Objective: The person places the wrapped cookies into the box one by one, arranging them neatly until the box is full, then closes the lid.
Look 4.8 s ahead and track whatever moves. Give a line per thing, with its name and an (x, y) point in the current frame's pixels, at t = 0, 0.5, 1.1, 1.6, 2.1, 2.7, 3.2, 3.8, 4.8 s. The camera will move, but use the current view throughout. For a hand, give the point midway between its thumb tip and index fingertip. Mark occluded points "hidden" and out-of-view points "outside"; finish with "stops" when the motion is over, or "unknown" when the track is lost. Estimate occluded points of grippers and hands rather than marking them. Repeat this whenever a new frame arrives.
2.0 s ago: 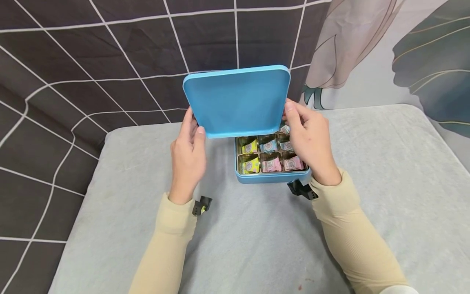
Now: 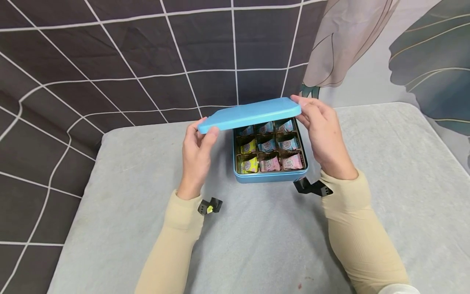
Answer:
blue rectangular tin lid: (250, 114) (258, 117) (260, 120) (261, 124) (263, 129) (266, 135) (267, 139) stops
left hand: (213, 123) (224, 127) (237, 130) (242, 134) (253, 142) (259, 150) (258, 152) (259, 156) (254, 158)
right hand: (299, 101) (300, 102) (294, 107) (289, 113) (292, 119) (292, 128) unknown

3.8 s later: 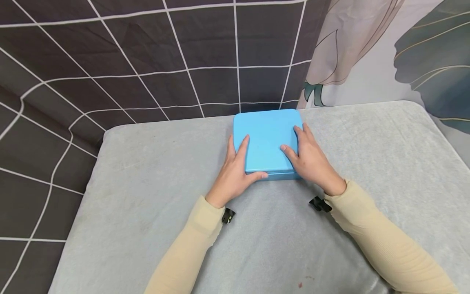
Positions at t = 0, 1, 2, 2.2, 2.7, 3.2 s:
left hand: (260, 154) (256, 157) (251, 142) (252, 135) stops

